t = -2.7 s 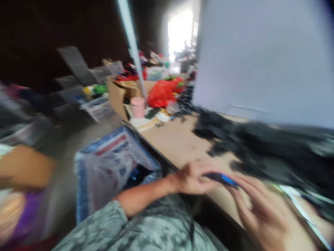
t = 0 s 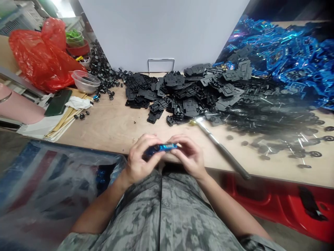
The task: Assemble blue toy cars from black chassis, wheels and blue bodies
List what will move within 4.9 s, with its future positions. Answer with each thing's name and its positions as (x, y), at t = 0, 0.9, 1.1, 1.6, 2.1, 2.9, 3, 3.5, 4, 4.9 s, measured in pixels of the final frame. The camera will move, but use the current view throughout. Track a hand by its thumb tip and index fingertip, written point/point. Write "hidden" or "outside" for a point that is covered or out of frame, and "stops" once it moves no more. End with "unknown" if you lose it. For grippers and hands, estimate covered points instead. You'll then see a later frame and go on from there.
blue toy car: (163, 148) (162, 149) (163, 148) (166, 154) (161, 141) (168, 151) (168, 151) (171, 154) (157, 135) (158, 146)
small mallet with yellow tip: (219, 146) (219, 146) (219, 146) (219, 146) (219, 146) (219, 146) (219, 146) (219, 146) (219, 146) (195, 168)
left hand: (162, 153)/(163, 144) (166, 153)/(165, 133) (160, 157)/(158, 142) (164, 163)/(164, 150) (160, 140)/(163, 130) (167, 156)/(169, 143) (166, 157)/(170, 145) (168, 157)/(175, 146) (157, 132)/(165, 131) (159, 151)/(157, 140)
right hand: (171, 149)/(172, 144) (171, 149)/(170, 145) (179, 147)/(179, 143) (174, 158)/(174, 148) (167, 159)/(161, 157) (173, 158)/(170, 147) (172, 159)/(170, 150) (173, 159)/(171, 152) (180, 157)/(186, 141) (199, 178)/(199, 164)

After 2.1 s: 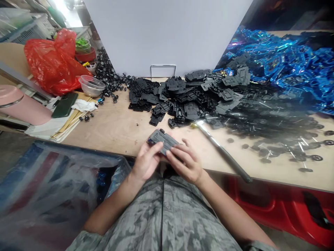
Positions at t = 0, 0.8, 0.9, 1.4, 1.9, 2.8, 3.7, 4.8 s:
blue toy car: (164, 143) (171, 153) (171, 153) (173, 155) (160, 137) (161, 148) (161, 153) hidden
small mallet with yellow tip: (220, 149) (220, 149) (220, 149) (220, 149) (220, 149) (196, 169) (210, 149) (202, 147)
left hand: (163, 142)/(166, 133) (169, 158)/(171, 146) (169, 159)/(173, 147) (171, 159)/(177, 148) (160, 134)/(167, 134) (162, 153)/(159, 142) (164, 164)/(162, 146) (112, 174)/(114, 174)
right hand: (169, 161)/(164, 159) (176, 160)/(173, 149) (175, 160)/(173, 152) (176, 160)/(174, 153) (183, 159)/(188, 144) (201, 181)/(201, 166) (217, 159)/(211, 146) (166, 159)/(159, 158)

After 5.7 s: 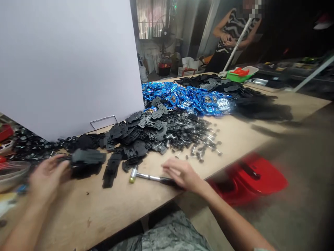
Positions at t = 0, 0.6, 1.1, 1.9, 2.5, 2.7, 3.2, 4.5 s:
black car chassis: hidden (71, 160) (120, 175) (51, 242) outside outside outside (107, 218)
black wheel and axle unit: hidden hidden hidden hidden (48, 189) (79, 210) (108, 203) (118, 207)
right hand: (166, 168)/(162, 168) (176, 159)/(175, 162) (132, 171)/(130, 159) (37, 188)/(38, 181) (50, 192)/(51, 194) (68, 208)/(83, 200) (102, 201)/(110, 192) (124, 204)/(120, 204)

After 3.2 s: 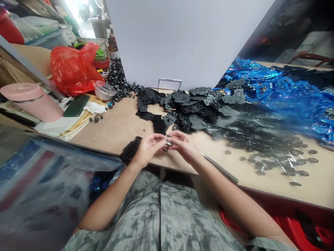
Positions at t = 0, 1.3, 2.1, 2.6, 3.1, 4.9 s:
black car chassis: (131, 150) (169, 150) (164, 147) (163, 146) (176, 152) hidden
black wheel and axle unit: (168, 143) (168, 150) (163, 147) (162, 147) (166, 148) hidden
left hand: (167, 141)/(165, 138) (166, 150)/(166, 146) (164, 145)/(166, 148) (163, 144)/(165, 148) (170, 152)/(171, 149) unknown
right hand: (168, 138)/(169, 137) (175, 152)/(172, 150) (169, 150)/(164, 146) (167, 149)/(161, 146) (167, 155)/(174, 154) (256, 157)/(231, 145)

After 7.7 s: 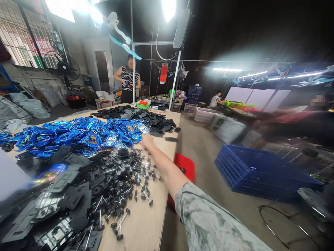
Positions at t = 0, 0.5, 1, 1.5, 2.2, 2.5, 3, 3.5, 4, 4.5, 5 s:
shiny blue car body: hidden (141, 131) (143, 143) outside hidden hidden hidden hidden hidden hidden hidden
right hand: (139, 140)/(142, 136) (142, 129)/(144, 128) (146, 140)/(142, 145) outside unknown

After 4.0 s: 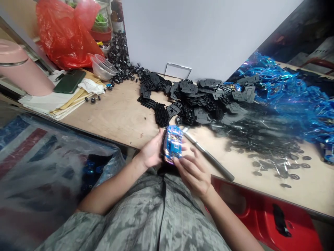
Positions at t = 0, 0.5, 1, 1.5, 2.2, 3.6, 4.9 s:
shiny blue car body: (173, 144) (171, 145) (183, 138) (171, 144) (171, 145) (169, 144) (177, 149)
left hand: (162, 128)/(183, 132) (162, 130)/(181, 133) (166, 131)/(181, 135) (163, 128)/(181, 131) (163, 129)/(180, 131) (177, 141)/(180, 138) (178, 157)/(183, 146)
right hand: (178, 165)/(172, 160) (177, 168)/(170, 161) (193, 161)/(192, 156) (178, 166)/(171, 160) (177, 167)/(170, 161) (173, 166)/(166, 161) (181, 153)/(184, 146)

